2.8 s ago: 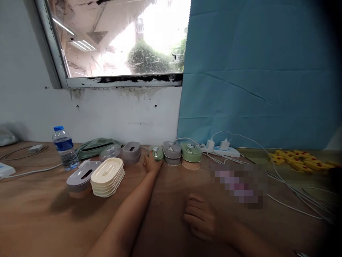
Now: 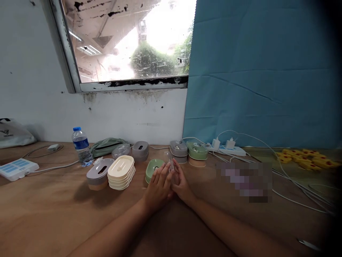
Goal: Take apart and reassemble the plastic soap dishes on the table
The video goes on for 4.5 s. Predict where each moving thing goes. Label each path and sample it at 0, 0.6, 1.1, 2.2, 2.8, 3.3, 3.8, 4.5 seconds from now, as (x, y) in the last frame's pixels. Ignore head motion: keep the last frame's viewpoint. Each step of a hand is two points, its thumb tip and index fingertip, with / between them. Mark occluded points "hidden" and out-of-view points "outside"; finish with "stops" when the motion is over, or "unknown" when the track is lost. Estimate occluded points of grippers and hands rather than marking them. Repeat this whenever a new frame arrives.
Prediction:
green slotted soap dish body: (154, 171) (154, 171) (154, 171) (170, 170) (170, 169) (170, 170) (168, 169) (167, 170)
clear plastic soap dish lid: (172, 167) (159, 167) (157, 163) (122, 145) (125, 147) (122, 148) stops
left hand: (172, 189)/(175, 171) (167, 178)/(154, 164) (159, 170)/(151, 157) (125, 143)/(120, 138) (126, 146)/(121, 145) (131, 139)/(128, 134) (163, 171)/(162, 173) (158, 172)/(158, 170)
right hand: (167, 180)/(173, 159) (166, 189)/(168, 165) (162, 181)/(168, 159) (167, 187)/(163, 174) (167, 186)/(163, 174) (166, 185)/(162, 173) (169, 183)/(164, 169) (170, 179)/(166, 169)

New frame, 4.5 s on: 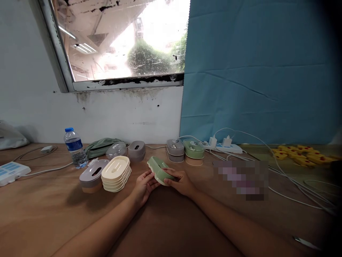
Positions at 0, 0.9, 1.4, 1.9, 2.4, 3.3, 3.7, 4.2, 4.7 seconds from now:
green slotted soap dish body: (161, 171) (168, 162) (166, 160) (138, 145) (122, 153) (94, 168) stops
cream soap dish base: (156, 176) (165, 180) (142, 177) (139, 175) stops
gray slotted soap dish body: (176, 148) (176, 148) (176, 148) (176, 148) (176, 148) (176, 148) (173, 148) (166, 166) (180, 187)
clear plastic soap dish lid: (175, 144) (175, 144) (175, 144) (175, 144) (175, 144) (175, 144) (173, 144) (167, 161) (179, 180)
left hand: (154, 173)/(154, 170) (160, 191)/(166, 180) (144, 189)/(146, 178) (134, 175)/(130, 158) unknown
right hand: (165, 179)/(162, 170) (172, 170)/(169, 164) (169, 165)/(167, 159) (140, 152)/(137, 145) (126, 176)/(119, 170) (177, 168)/(173, 162) (173, 154)/(166, 145) (175, 179)/(164, 167) (197, 201)/(180, 190)

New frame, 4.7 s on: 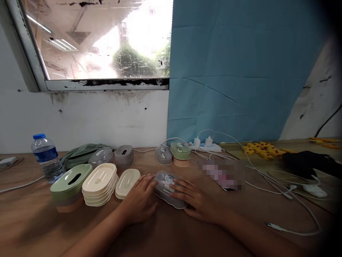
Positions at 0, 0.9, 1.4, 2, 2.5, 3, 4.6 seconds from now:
gray slotted soap dish body: (170, 191) (175, 192) (175, 192) (177, 189) (179, 179) (178, 178) hidden
clear plastic soap dish lid: (169, 184) (166, 170) (148, 157) (146, 158) stops
cream soap dish base: hidden hidden hidden hidden (176, 181) (174, 180) (135, 186)
left hand: (154, 203)/(160, 183) (170, 177)/(160, 164) (154, 156)/(149, 157) (161, 155)/(155, 153) (175, 181)/(169, 173) (180, 184)/(170, 176) (132, 188)/(130, 176)
right hand: (187, 204)/(170, 195) (182, 204)/(180, 174) (184, 213)/(178, 190) (185, 205)/(182, 183) (190, 184)/(182, 181) (185, 186)/(183, 179) unknown

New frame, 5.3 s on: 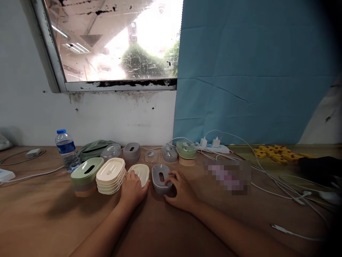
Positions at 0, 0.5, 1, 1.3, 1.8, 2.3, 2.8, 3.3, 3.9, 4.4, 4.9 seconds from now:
gray slotted soap dish body: (169, 155) (169, 155) (169, 155) (169, 155) (169, 155) (168, 155) (170, 164) (169, 155) (155, 201) (143, 186) (143, 186)
clear plastic soap dish lid: (169, 150) (169, 150) (169, 150) (169, 150) (169, 150) (168, 150) (170, 158) (171, 150) (162, 194) (157, 145) (148, 154)
cream soap dish base: hidden hidden hidden hidden hidden hidden hidden hidden (151, 203) (141, 188) (140, 187)
left hand: (147, 180)/(136, 178) (143, 179)/(134, 171) (144, 182)/(140, 172) (145, 182)/(141, 171) (144, 181)/(141, 170) (143, 181)/(141, 169) (144, 181)/(140, 169) (151, 191)/(154, 171) (157, 203)/(161, 185) (132, 181)/(144, 175) (132, 180)/(144, 174)
right hand: (167, 195)/(166, 184) (167, 192)/(163, 186) (167, 190)/(164, 183) (167, 190)/(162, 183) (173, 170)/(167, 162) (166, 162)/(166, 154) (168, 173)/(169, 163) (172, 165)/(176, 156) (166, 209)/(168, 178) (151, 150)/(161, 139) (143, 145)/(145, 144)

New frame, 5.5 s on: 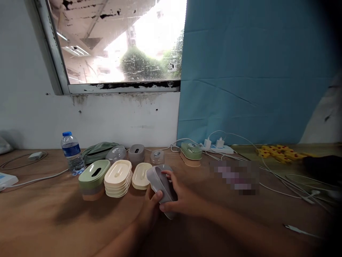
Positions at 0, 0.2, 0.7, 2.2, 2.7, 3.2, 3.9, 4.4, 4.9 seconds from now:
gray slotted soap dish body: (161, 191) (166, 187) (169, 183) (165, 173) stops
cream soap dish base: (158, 193) (162, 190) (162, 187) (142, 168) (142, 171) stops
green slotted soap dish body: (191, 152) (191, 152) (191, 152) (191, 152) (191, 152) (191, 152) (189, 148) (175, 185) (166, 202)
clear plastic soap dish lid: (191, 146) (191, 146) (191, 146) (191, 146) (191, 146) (191, 146) (191, 144) (177, 174) (176, 178)
left hand: (160, 191)/(162, 178) (166, 191)/(164, 178) (168, 193)/(161, 177) (131, 168)/(136, 162) (150, 192)/(148, 187) (145, 186)/(145, 176) (149, 190)/(150, 179) (176, 206)/(171, 178) (165, 207)/(173, 193)
right hand: (163, 210)/(161, 173) (168, 204)/(167, 170) (172, 199)/(171, 165) (150, 161)/(151, 161) unknown

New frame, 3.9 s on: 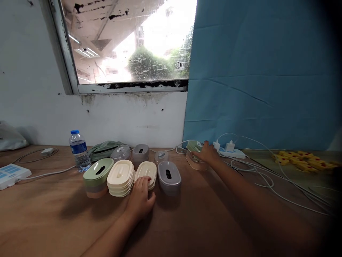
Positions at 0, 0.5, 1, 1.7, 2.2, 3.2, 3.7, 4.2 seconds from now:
green slotted soap dish body: (196, 150) (185, 190) (174, 209) (158, 193) (169, 196) (194, 203) (196, 203) (199, 202)
clear plastic soap dish lid: (197, 146) (186, 179) (183, 183) (164, 143) (164, 147) (165, 155) stops
cream soap dish base: hidden hidden (167, 208) (156, 196) (164, 198) (182, 202) stops
left hand: (152, 192)/(153, 181) (179, 212)/(175, 182) (167, 212)/(176, 198) (152, 191)/(160, 186) unknown
right hand: (192, 152)/(205, 143) (188, 209)/(186, 169) (187, 226)/(184, 179) (158, 151)/(168, 140) unknown

